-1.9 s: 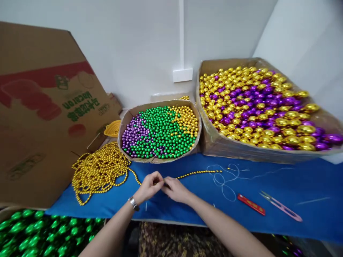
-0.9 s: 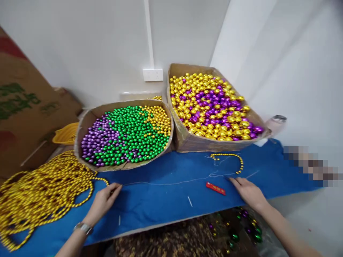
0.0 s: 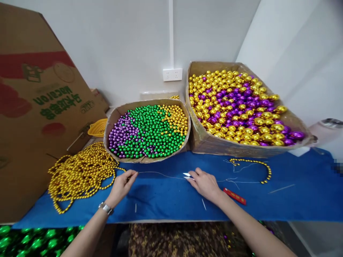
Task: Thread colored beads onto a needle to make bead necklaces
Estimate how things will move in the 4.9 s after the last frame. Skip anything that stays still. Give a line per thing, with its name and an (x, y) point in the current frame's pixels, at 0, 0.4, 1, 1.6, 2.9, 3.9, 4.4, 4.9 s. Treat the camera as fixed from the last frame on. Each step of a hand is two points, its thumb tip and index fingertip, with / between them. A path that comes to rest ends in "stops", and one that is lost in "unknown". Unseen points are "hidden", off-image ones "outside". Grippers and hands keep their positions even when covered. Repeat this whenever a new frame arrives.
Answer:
pink thread snips: (190, 176) (188, 176) (206, 178) outside outside (302, 245) (313, 255) (300, 249)
short gold bead strand with thread: (259, 162) (259, 162) (259, 162) (249, 163) (244, 161) stops
left hand: (137, 175)/(138, 178) (137, 174)/(138, 176) (141, 174)/(141, 172) (260, 241)/(266, 246) (276, 239)/(266, 236) (280, 230)/(272, 234) (270, 231)/(267, 234) (263, 228)/(262, 231)
right hand: (189, 179)/(190, 177) (189, 176)/(190, 176) (205, 179)/(206, 176) outside (292, 256)/outside (277, 235)/(273, 235) (294, 251)/(286, 239) (290, 250)/(295, 251)

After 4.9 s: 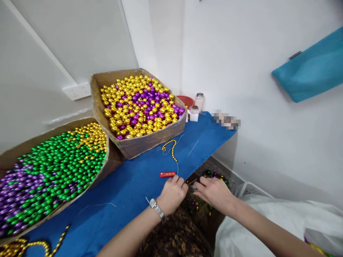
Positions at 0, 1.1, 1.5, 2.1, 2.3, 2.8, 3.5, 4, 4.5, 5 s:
pink thread snips: (195, 187) (190, 178) (190, 172) (190, 164) stops
long beading needle: (193, 148) (193, 148) (193, 148) (193, 148) (196, 144) (167, 175) (159, 174) (160, 173) (163, 178) (163, 179)
left hand: (183, 189)/(183, 191) (184, 189)/(183, 191) (181, 186)/(183, 189) (161, 176)/(164, 178) (155, 178)/(158, 179) (154, 183)/(157, 184) (157, 181)/(160, 183) (158, 181)/(162, 182) stops
right hand: (196, 191)/(199, 188) (192, 189)/(195, 186) (194, 189)/(198, 187) (189, 158)/(188, 154) (190, 154)/(190, 151) (169, 178)/(163, 177) (159, 178)/(155, 177) (162, 175)/(158, 176) (167, 181)/(163, 180) (167, 182)/(163, 182)

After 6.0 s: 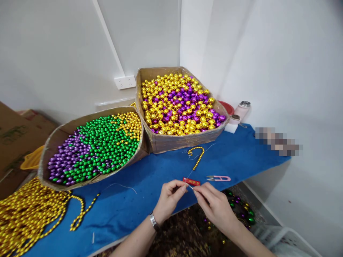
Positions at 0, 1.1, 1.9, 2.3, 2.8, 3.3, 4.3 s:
short gold bead strand with thread: (203, 151) (203, 150) (198, 149) (198, 151) (189, 161) stops
long beading needle: (192, 188) (189, 187) (209, 144) (253, 37) outside (139, 158) (135, 165)
left hand: (186, 186)/(189, 187) (186, 181)/(188, 185) (178, 178)/(179, 179) (172, 175)/(174, 175) (165, 181)/(163, 180) (122, 151)/(126, 151) (118, 158)/(121, 154)
right hand: (197, 192)/(192, 191) (194, 191)/(189, 192) (211, 139)/(208, 138) (234, 55)/(227, 65) (148, 55)/(150, 67) (150, 167)/(146, 167) (150, 173)/(148, 169)

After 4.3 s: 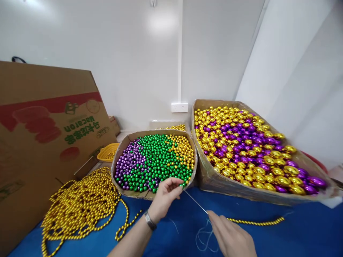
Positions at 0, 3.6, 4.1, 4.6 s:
long beading needle: (196, 202) hidden hidden (225, 216)
left hand: (183, 187)/(184, 183) (230, 160)/(231, 157) (182, 166)/(182, 160) (225, 152)/(224, 148)

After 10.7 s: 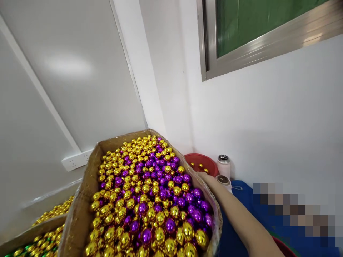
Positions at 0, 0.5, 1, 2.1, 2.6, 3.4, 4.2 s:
red plastic basket: hidden (198, 161) (193, 139) (69, 217) (150, 180) (151, 179) hidden

